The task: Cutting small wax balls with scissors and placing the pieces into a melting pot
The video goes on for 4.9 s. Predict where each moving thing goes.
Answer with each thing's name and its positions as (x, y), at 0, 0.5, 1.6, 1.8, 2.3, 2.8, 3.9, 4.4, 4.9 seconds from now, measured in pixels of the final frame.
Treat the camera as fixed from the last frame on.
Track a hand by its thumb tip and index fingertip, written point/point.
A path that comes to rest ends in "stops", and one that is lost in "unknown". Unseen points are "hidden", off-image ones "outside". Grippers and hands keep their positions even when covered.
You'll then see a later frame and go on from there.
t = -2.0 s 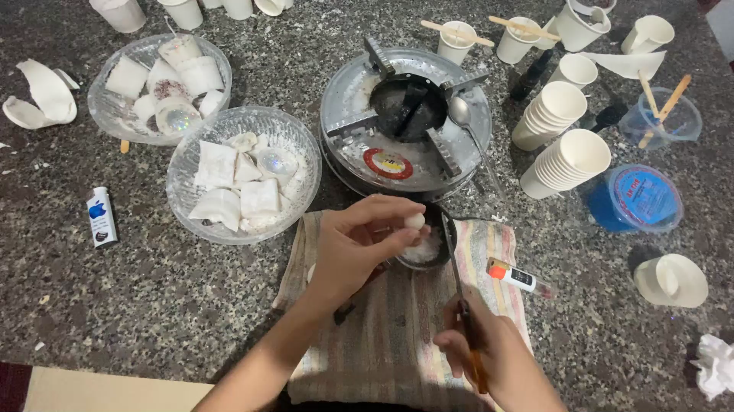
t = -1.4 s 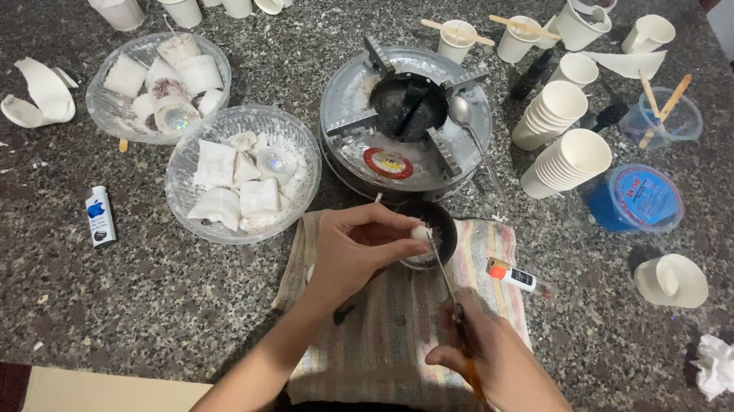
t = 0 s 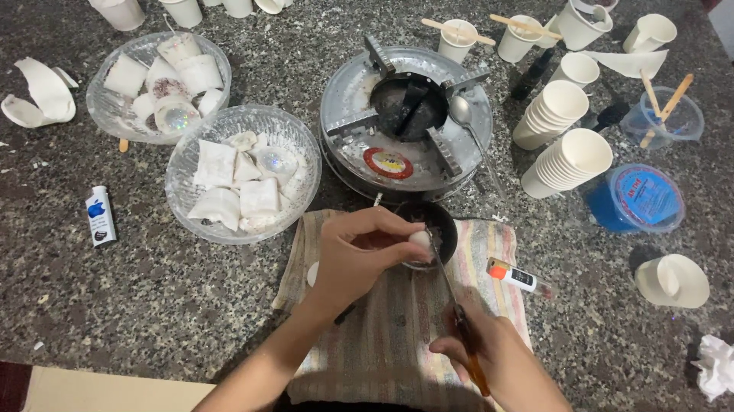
orange-handled scissors: (460, 317) (468, 315) (473, 321) (468, 323) (480, 319) (475, 316) (474, 322) (480, 315) (466, 314)
left hand: (428, 251)/(420, 236) (425, 248)/(418, 237) (424, 248)/(421, 243) (424, 247)/(421, 241) (425, 251)/(421, 240) (426, 248)/(418, 231) (423, 254)/(419, 234) (425, 248)/(430, 224) (425, 250)/(422, 229)
right hand: (429, 335)/(437, 328) (436, 346)/(465, 325) (455, 344)/(470, 355) (474, 353)/(465, 359) (465, 354)/(492, 364) (447, 354)/(456, 311) (456, 347)/(472, 351) (464, 341)/(474, 351) (435, 352)/(463, 329)

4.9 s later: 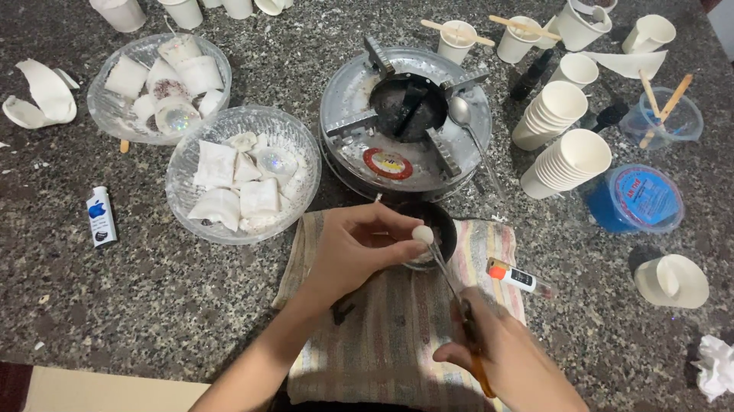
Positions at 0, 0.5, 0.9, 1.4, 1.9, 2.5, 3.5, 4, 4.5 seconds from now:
orange-handled scissors: (466, 314) (463, 308) (463, 307) (462, 308) (464, 306) (449, 318) (456, 318) (461, 317) (464, 312)
small white wax ball: (422, 236) (420, 235) (422, 235) (416, 231) (415, 224) (420, 226) (422, 230) (417, 221) (421, 227)
left hand: (424, 249)/(421, 228) (421, 238)/(424, 231) (420, 241)/(421, 232) (417, 235)/(417, 227) (417, 233)/(416, 210) (421, 239)/(414, 218) (423, 240)/(417, 219) (416, 230)/(422, 206) (428, 239)/(430, 215)
right hand: (434, 351)/(462, 329) (433, 336)/(461, 322) (430, 340)/(463, 325) (432, 337)/(459, 322) (429, 331)/(463, 323) (422, 338)/(434, 341) (431, 339)/(441, 350) (438, 344)/(443, 342) (435, 330)/(448, 340)

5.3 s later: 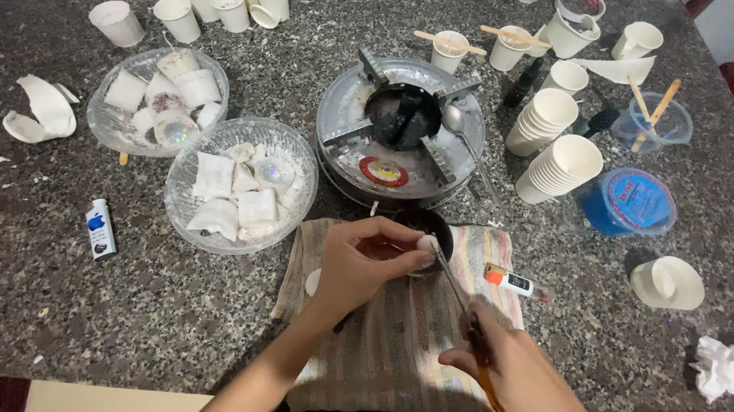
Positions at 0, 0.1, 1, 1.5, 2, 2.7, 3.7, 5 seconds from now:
orange-handled scissors: (471, 322) (471, 321) (468, 326) (468, 324) (466, 325) (463, 323) (450, 325) (451, 320)
small white wax ball: (427, 244) (425, 244) (426, 241) (423, 242) (424, 244) (423, 239) (422, 238) (418, 230)
left hand: (431, 257)/(424, 240) (429, 257)/(422, 237) (424, 247)/(428, 227) (423, 252)/(420, 235) (426, 252)/(423, 237) (422, 251)/(425, 214) (428, 252)/(420, 226) (418, 235)/(424, 220)
right hand: (440, 355)/(474, 342) (440, 350)/(471, 346) (460, 312)/(456, 343) (446, 344)/(464, 355) (447, 352)/(464, 356) (439, 344)/(457, 352) (420, 354)/(427, 330) (418, 349)/(445, 336)

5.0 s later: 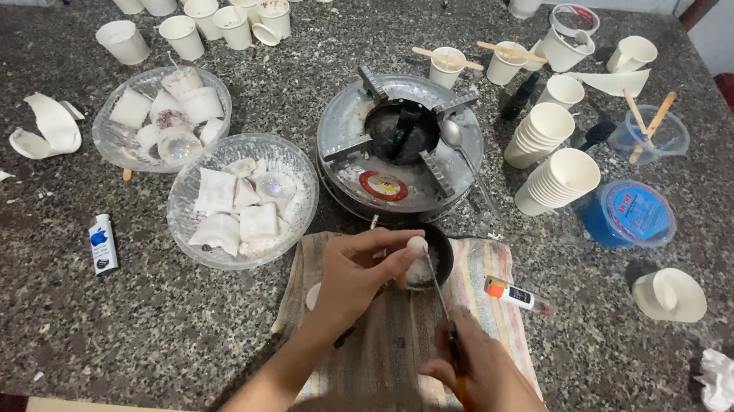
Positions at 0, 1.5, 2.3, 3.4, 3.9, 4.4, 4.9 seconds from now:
orange-handled scissors: (452, 333) (460, 328) (462, 332) (467, 333) stops
left hand: (417, 250)/(423, 235) (418, 248)/(419, 235) (434, 266)/(415, 253) (421, 263)/(416, 255) (422, 263)/(419, 254) (427, 265)/(424, 245) (421, 256)/(427, 232)
right hand: (419, 363)/(446, 350) (436, 347)/(445, 357) (440, 345)/(444, 362) (431, 361)/(472, 334) (450, 370)/(461, 369) (438, 364)/(464, 357) (453, 358)/(445, 356)

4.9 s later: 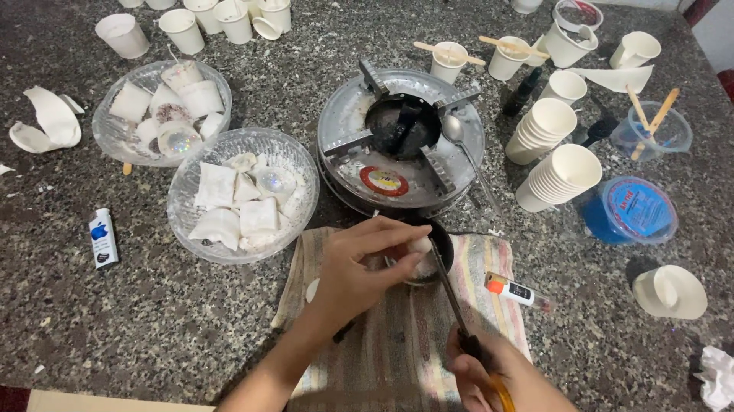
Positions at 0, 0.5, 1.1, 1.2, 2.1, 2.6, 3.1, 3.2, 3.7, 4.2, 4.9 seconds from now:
orange-handled scissors: (466, 336) (463, 330) (458, 324) (458, 324) (456, 325) (457, 332) (461, 331) (461, 331) (459, 327) (467, 327) (456, 339)
left hand: (421, 253)/(427, 229) (424, 256)/(420, 243) (419, 250)/(414, 226) (421, 250)/(421, 236) (423, 256)/(421, 242) (421, 260)/(417, 244) (420, 261)/(418, 247) (420, 261)/(418, 245) (430, 266)/(427, 243) (424, 260)/(424, 240) (420, 254)/(417, 242)
right hand: (453, 356)/(445, 354) (437, 360)/(452, 360) (424, 356)/(461, 348) (424, 355)/(461, 345) (422, 362)/(461, 342) (439, 357)/(448, 363) (444, 359)/(458, 369) (446, 332)/(438, 348) (436, 352)/(441, 344) (436, 365)/(454, 331) (466, 357)/(446, 352)

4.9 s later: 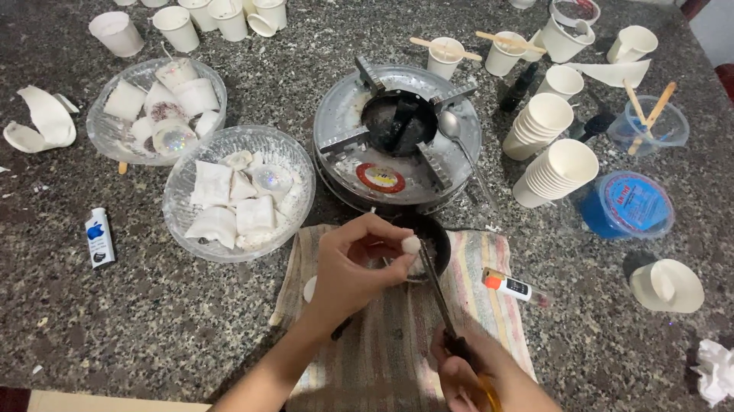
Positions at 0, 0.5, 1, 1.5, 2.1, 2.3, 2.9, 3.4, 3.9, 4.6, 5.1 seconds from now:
orange-handled scissors: (452, 336) (475, 333) (480, 324) (477, 328) (469, 329) (457, 333) (449, 338) (449, 335) (455, 329) (467, 325) (470, 326)
small white wax ball: (411, 244) (420, 256) (414, 248) (407, 249) (402, 246) (402, 250) (414, 253) stops
left hand: (415, 252)/(412, 240) (423, 261)/(420, 251) (425, 261)/(413, 243) (427, 265)/(417, 240) (426, 261)/(397, 244) (431, 270)/(392, 255) (439, 272)/(405, 258) (437, 269)/(405, 259) (435, 268)/(410, 256) (432, 266)/(413, 253) (430, 264)/(412, 256)
right hand: (462, 355)/(442, 350) (470, 367)/(476, 369) (459, 344)/(470, 351) (457, 339)/(462, 355) (446, 346)/(455, 356) (455, 322)/(446, 336) (433, 358)/(426, 349) (443, 335)/(424, 296) (443, 369)/(427, 316) (443, 356)/(448, 340) (461, 358)/(472, 356)

